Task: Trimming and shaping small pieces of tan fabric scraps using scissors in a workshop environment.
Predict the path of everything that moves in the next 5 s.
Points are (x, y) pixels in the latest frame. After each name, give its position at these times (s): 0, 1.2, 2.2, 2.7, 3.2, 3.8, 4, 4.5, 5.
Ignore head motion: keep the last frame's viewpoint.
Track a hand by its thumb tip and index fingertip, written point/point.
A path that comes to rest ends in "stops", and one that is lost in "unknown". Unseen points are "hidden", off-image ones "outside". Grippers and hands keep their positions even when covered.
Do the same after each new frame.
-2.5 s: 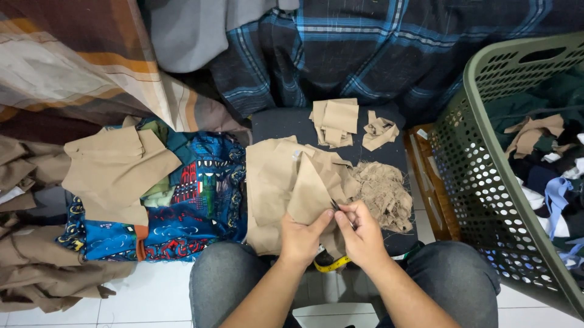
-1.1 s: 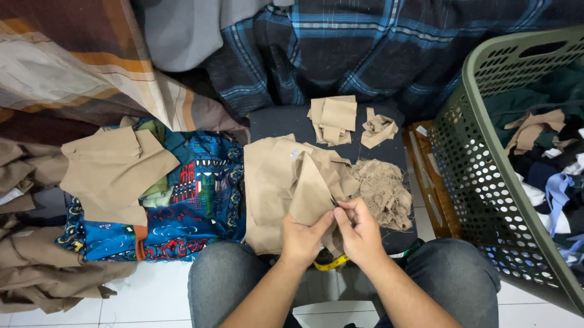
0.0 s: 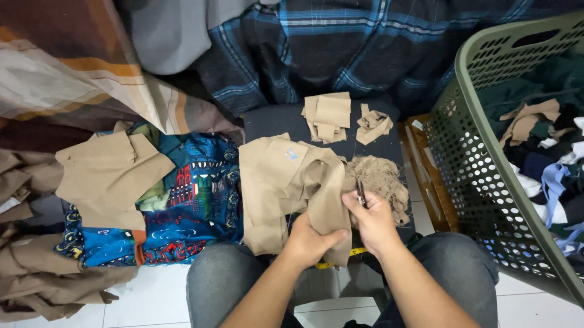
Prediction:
folded tan fabric strip: (328, 208) (339, 215) (301, 200) (290, 193) stops
small black thread snips: (360, 193) (381, 183) (351, 207) (342, 207) (336, 216) stops
left hand: (346, 234)/(332, 210) (354, 248)/(343, 217) (323, 203)/(300, 189) (316, 201)/(287, 184) (317, 202)/(295, 188) stops
right hand: (344, 196)/(345, 198) (363, 184)/(366, 189) (336, 219)/(339, 216) (338, 211)/(338, 202) (329, 216)/(330, 212) stops

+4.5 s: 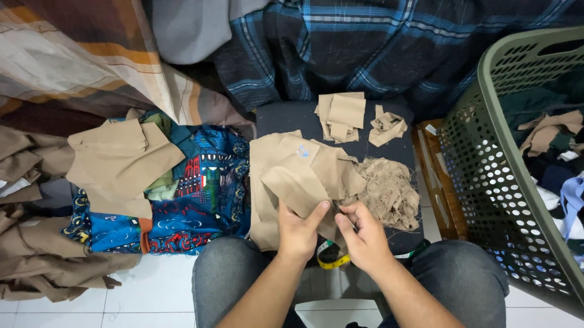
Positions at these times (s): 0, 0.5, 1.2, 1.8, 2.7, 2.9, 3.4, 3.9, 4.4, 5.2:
folded tan fabric strip: (302, 190) (303, 191) (307, 192) (307, 192) (312, 195) (312, 195) (314, 195) (315, 195) (316, 197) (319, 205)
small black thread snips: (345, 214) (345, 216) (344, 212) (345, 211) (348, 211) (348, 211) (350, 210) (352, 211) (360, 210) (366, 215)
left hand: (325, 202)/(303, 182) (327, 203)/(305, 182) (332, 207)/(311, 187) (333, 208)/(311, 187) (337, 211)/(317, 190) (336, 212)/(317, 191) (340, 213)/(321, 192) (341, 215)/(325, 195) (345, 219)/(327, 197) (334, 203)/(314, 182)
right hand: (340, 217)/(339, 214) (339, 218)/(340, 213) (340, 215)/(341, 211) (341, 215)/(341, 212) (344, 212)/(342, 212) (344, 213)/(342, 214) (345, 213)/(343, 214) (347, 212)/(343, 213) (348, 208)/(346, 202) (346, 213)/(350, 196)

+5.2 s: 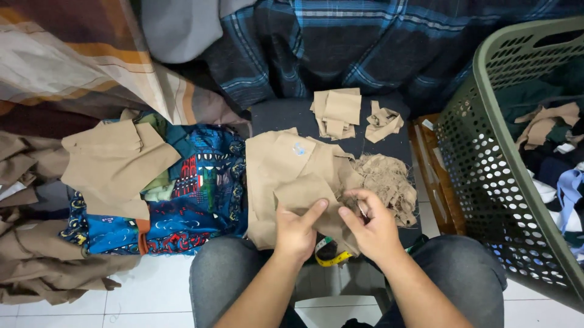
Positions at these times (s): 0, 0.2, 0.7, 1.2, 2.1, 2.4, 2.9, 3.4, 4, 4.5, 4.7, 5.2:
folded tan fabric strip: (315, 202) (306, 196) (306, 196) (307, 196) (310, 198) (310, 199) (312, 199) (317, 203) (308, 195) (299, 182) (305, 179) (318, 162)
small black thread snips: (361, 211) (359, 208) (342, 208) (343, 208) (343, 206) (344, 207) (348, 207) (356, 214) (356, 212) (356, 195) (363, 189) (380, 170)
left hand: (330, 200)/(310, 179) (328, 199)/(307, 177) (334, 203)/(307, 180) (337, 204)/(308, 180) (337, 207)/(316, 185) (339, 208)/(317, 185) (338, 209)/(313, 184) (322, 200)/(313, 175) (306, 187)/(298, 171) (322, 187)/(311, 173) (328, 185)/(314, 169) (344, 172)/(338, 153)
right hand: (342, 209)/(345, 193) (355, 206)/(348, 194) (342, 212)/(339, 203) (343, 212)/(339, 206) (344, 212)/(338, 205) (345, 211)/(339, 204) (346, 210)/(341, 204) (341, 212)/(344, 217) (339, 210)/(344, 215) (347, 195)/(345, 181) (347, 186)/(345, 176) (353, 167)/(355, 169)

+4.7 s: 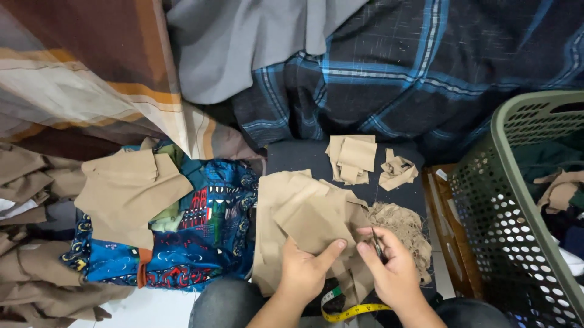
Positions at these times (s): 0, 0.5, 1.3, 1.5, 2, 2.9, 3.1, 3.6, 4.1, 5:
folded tan fabric strip: (318, 231) (335, 219) (324, 225) (322, 222) (326, 222) (353, 232) (344, 237) (327, 226) stops
small black thread snips: (378, 247) (398, 232) (381, 247) (374, 245) (367, 247) (400, 234) (388, 241) (381, 242) (380, 250) (383, 241)
left hand: (342, 241)/(328, 220) (363, 237)/(357, 215) (357, 244)/(346, 226) (352, 236)/(336, 216) (357, 238)/(348, 221) (367, 239)/(368, 224) (355, 230)/(356, 223) (341, 226)/(333, 208) (339, 222)/(336, 213) (339, 223)/(335, 217)
right hand: (361, 242)/(359, 230) (371, 227)/(372, 228) (388, 243)/(376, 236) (375, 243)/(366, 236) (370, 249)/(367, 238) (375, 229)/(381, 250) (361, 240)/(365, 252) (357, 246)/(356, 253) (357, 253)/(365, 265) (360, 248)/(384, 258)

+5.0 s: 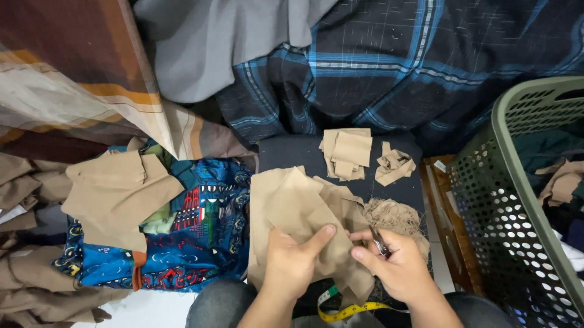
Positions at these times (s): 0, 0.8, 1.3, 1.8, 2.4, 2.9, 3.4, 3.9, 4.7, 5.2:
folded tan fabric strip: (318, 228) (316, 228) (311, 224) (313, 226) (310, 223) (309, 221) (309, 221) (309, 221) (312, 225) (352, 233)
small black thread snips: (379, 242) (376, 249) (370, 248) (377, 242) (359, 236) (361, 241) (359, 242) (359, 241) (372, 243) (399, 229)
left hand: (332, 227)/(327, 219) (334, 231)/(296, 255) (326, 224)/(323, 219) (335, 230)/(329, 219) (335, 232)/(329, 219) (340, 234)/(338, 224) (340, 235)/(338, 223) (340, 235)/(338, 226) (346, 239)/(339, 238) (364, 261)/(371, 250)
right hand: (355, 250)/(380, 260) (352, 254)/(354, 260) (350, 260)/(347, 257) (354, 245)/(361, 257) (362, 242)/(356, 234) (358, 243)/(354, 240) (357, 245)/(355, 240) (357, 246)/(354, 241) (364, 242)/(361, 234) (377, 228)/(375, 215)

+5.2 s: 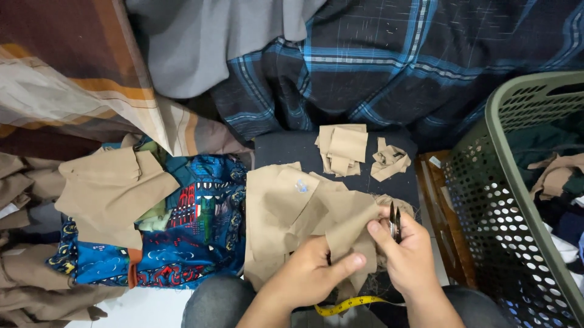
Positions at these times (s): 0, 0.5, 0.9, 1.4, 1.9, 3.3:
folded tan fabric strip: (349, 228) (335, 232) (335, 232) (332, 231) (340, 232) (334, 228)
small black thread snips: (395, 223) (383, 235) stops
left hand: (361, 255)/(367, 244) (344, 230)/(353, 220) (344, 230)/(353, 224) (336, 224)/(336, 212) (352, 239)/(347, 217) (345, 251)/(324, 189)
right hand: (373, 223)/(371, 211) (358, 235)/(366, 249) (357, 235)/(360, 249) (359, 233)/(361, 247) (362, 232)/(365, 248) (357, 245)/(358, 250)

